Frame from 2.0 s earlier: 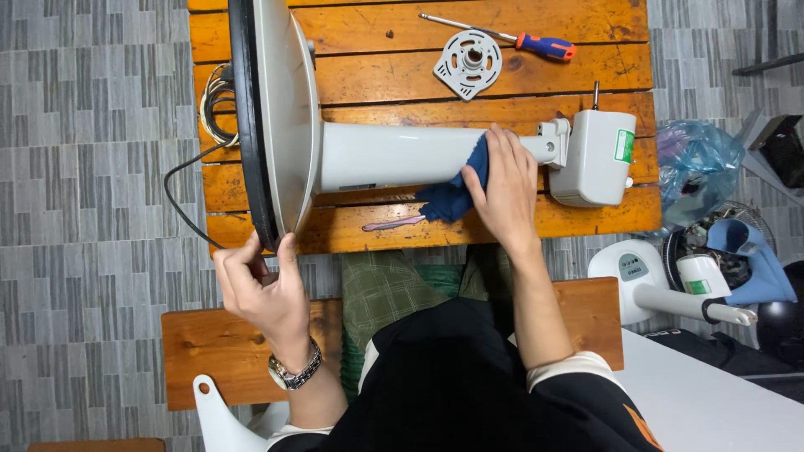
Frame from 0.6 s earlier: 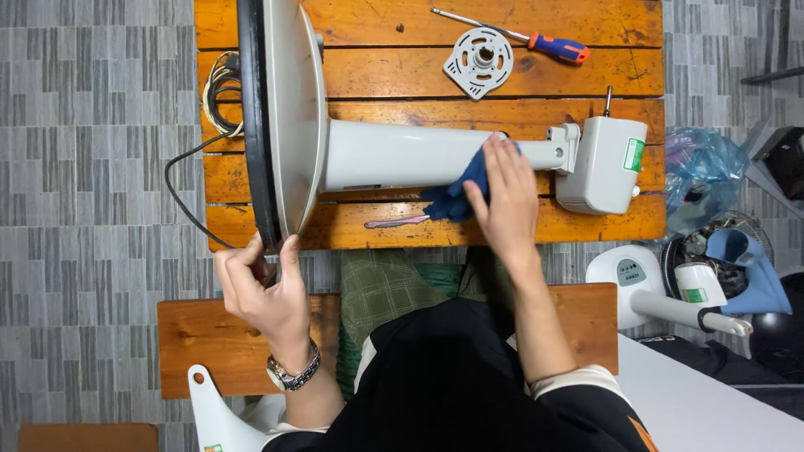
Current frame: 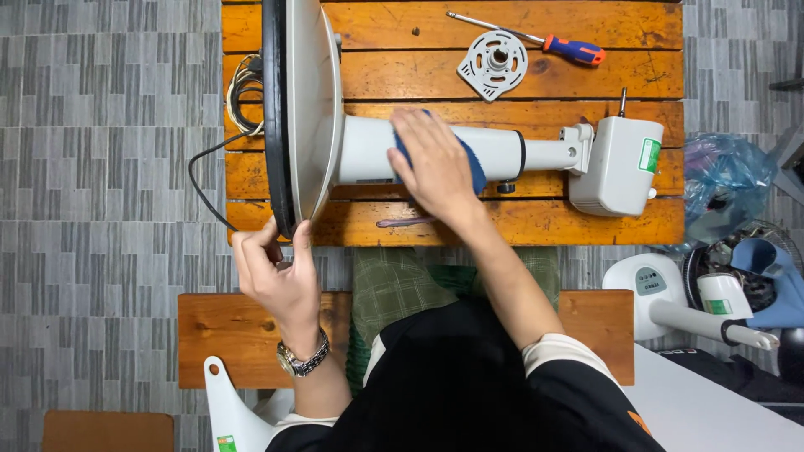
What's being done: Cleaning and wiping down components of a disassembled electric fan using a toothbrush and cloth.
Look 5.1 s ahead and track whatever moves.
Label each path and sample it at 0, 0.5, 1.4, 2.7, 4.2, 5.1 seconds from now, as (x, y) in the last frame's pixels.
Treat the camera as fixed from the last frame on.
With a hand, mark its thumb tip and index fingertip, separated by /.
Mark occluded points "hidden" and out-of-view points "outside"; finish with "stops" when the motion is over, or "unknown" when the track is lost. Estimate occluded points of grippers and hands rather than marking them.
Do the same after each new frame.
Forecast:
dark blue cloth: (460, 163) (479, 170) (466, 159) (478, 162) (470, 190) (414, 180)
right hand: (391, 147)/(394, 113) (413, 155)/(421, 120) (444, 131)/(443, 116) (407, 126)/(400, 125) (502, 150)/(507, 154) (413, 125)/(422, 126)

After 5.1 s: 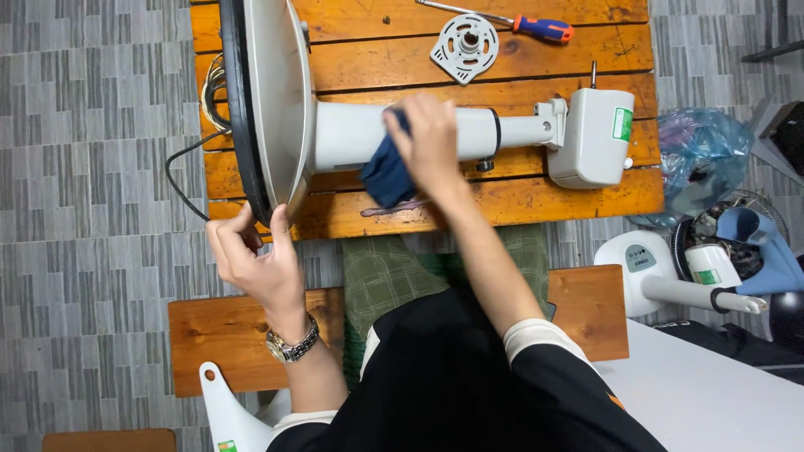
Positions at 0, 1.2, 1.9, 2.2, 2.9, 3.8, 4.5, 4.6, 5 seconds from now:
dark blue cloth: (391, 167) (429, 149) (501, 184) (570, 137) (561, 152) (718, 181) (605, 225) (565, 234) (556, 170)
left hand: (279, 202)/(255, 213) (281, 199)/(257, 209) (268, 198)/(248, 216) (264, 198)/(245, 211) (269, 195)/(249, 212) (273, 186)/(250, 204) stops
right hand: (383, 111)/(393, 113) (372, 87)/(379, 102) (533, 131)/(515, 137) (613, 97)/(629, 86) (566, 139)/(558, 114) (727, 202)/(744, 163) (635, 242)/(639, 201) (605, 244)/(601, 200) (578, 173)/(593, 162)

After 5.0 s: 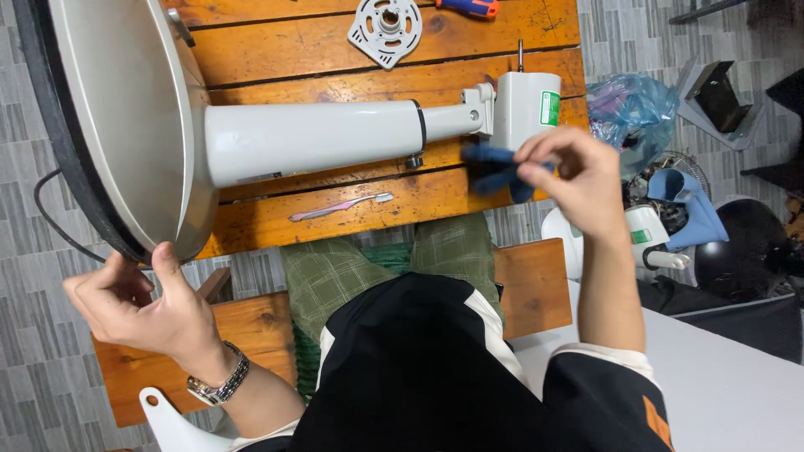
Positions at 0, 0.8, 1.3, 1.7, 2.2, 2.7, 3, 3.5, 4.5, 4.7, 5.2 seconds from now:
dark blue cloth: (500, 168) (456, 161) (468, 163) (486, 161) (484, 152) (487, 148) (485, 147) (484, 144) (478, 148) (476, 152) (503, 170)
left hand: (156, 232)/(132, 259) (162, 238)/(135, 263) (163, 236)/(137, 262) (165, 236)/(140, 263) (171, 235)/(142, 261) (171, 233)/(146, 261) (169, 234)/(146, 262) (173, 236)/(149, 263) (171, 235)/(148, 265) (169, 233)/(145, 263) (169, 232)/(142, 260)
right hand: (524, 170)/(538, 157) (465, 174)/(480, 151) (503, 156)/(511, 149) (507, 104)/(501, 90) (494, 99)/(495, 92) (506, 75)/(515, 70) (499, 100)/(500, 89) (489, 78)/(497, 67) (502, 86)/(506, 85) (495, 101)/(500, 101) (542, 132)/(542, 122)

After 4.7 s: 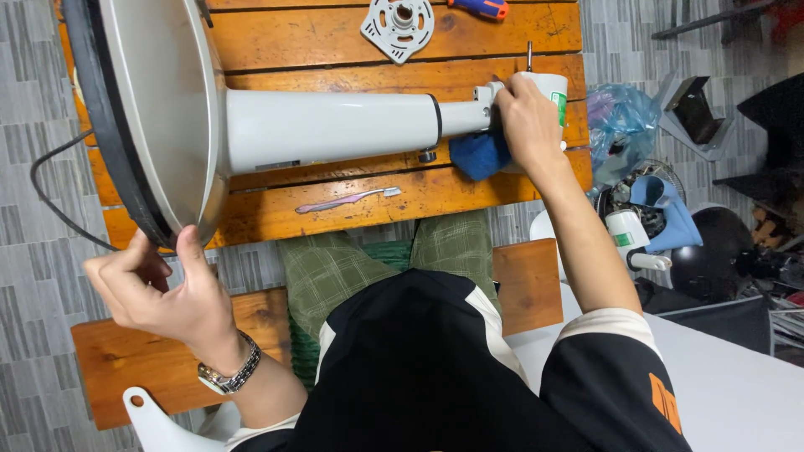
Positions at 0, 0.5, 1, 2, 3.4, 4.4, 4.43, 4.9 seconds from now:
dark blue cloth: (480, 151) (508, 166) (500, 159) (501, 160) (518, 167) (513, 157) (513, 157) (507, 172)
right hand: (501, 101)/(505, 102) (547, 132)/(548, 122) (521, 90)/(527, 88) (514, 102)/(522, 102) (516, 106)/(520, 100) (515, 86)/(518, 81) (514, 88)/(517, 84) (515, 128)/(517, 127)

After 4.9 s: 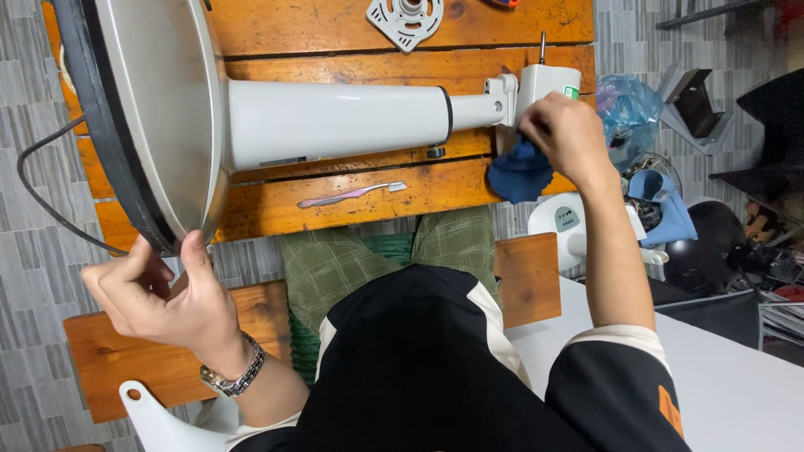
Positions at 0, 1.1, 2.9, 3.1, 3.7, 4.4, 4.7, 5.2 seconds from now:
dark blue cloth: (519, 169) (740, 181) (616, 18) stops
grey fan stand with base and motor: (315, 122) (311, 126) (274, 104) (287, 120) (288, 126) (245, 147) (245, 144) (244, 135)
left hand: (190, 216)/(158, 242) (169, 222)/(140, 252) unknown
right hand: (528, 123)/(531, 121) outside (524, 38)/(538, 44) (536, 36)/(540, 50) (574, 27)/(574, 48) (558, 62)/(553, 72) (555, 80)/(549, 85) (552, 104)/(549, 96)

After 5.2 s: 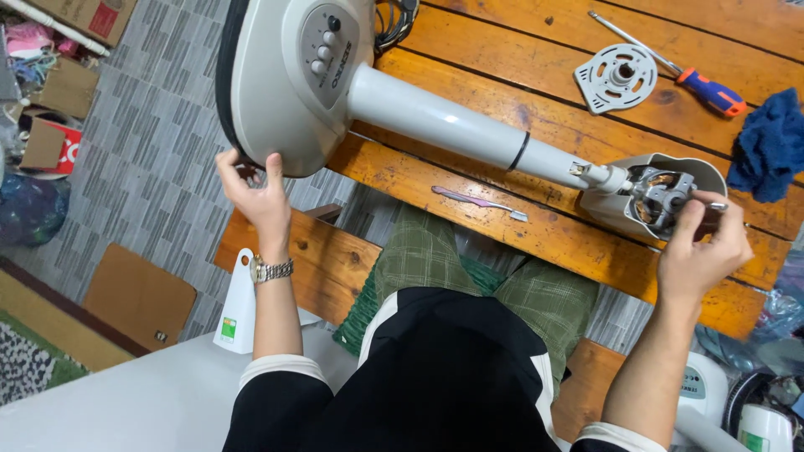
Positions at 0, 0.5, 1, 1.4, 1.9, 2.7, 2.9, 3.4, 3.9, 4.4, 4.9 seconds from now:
dark blue cloth: (769, 146) (769, 146) (769, 146) (792, 149) outside (279, 11) (270, 89) (287, 87) (303, 85) (285, 146) (324, 54)
grey fan stand with base and motor: (415, 112) (418, 120) (418, 120) (418, 120) (404, 112) (430, 125) (428, 120) (431, 126) (431, 126) (419, 121) (430, 131)
left hand: (276, 150)/(250, 150) (229, 136)/(201, 116) (163, 229)/(188, 207) (198, 194)/(208, 181) (254, 145)/(218, 143) (263, 141)/(239, 145) (266, 142)/(237, 143) (269, 151)/(242, 152) (265, 151)/(241, 158) (262, 153)/(239, 161) (261, 140)/(240, 142)
right hand: (697, 204)/(697, 195) (734, 222)/(737, 209) (783, 185)/outside (801, 174)/outside outside outside (259, 68)/(254, 41) (266, 78)/(268, 53) (285, 36)/(297, 25) (268, 132)/(277, 119) (323, 32)/(328, 17)

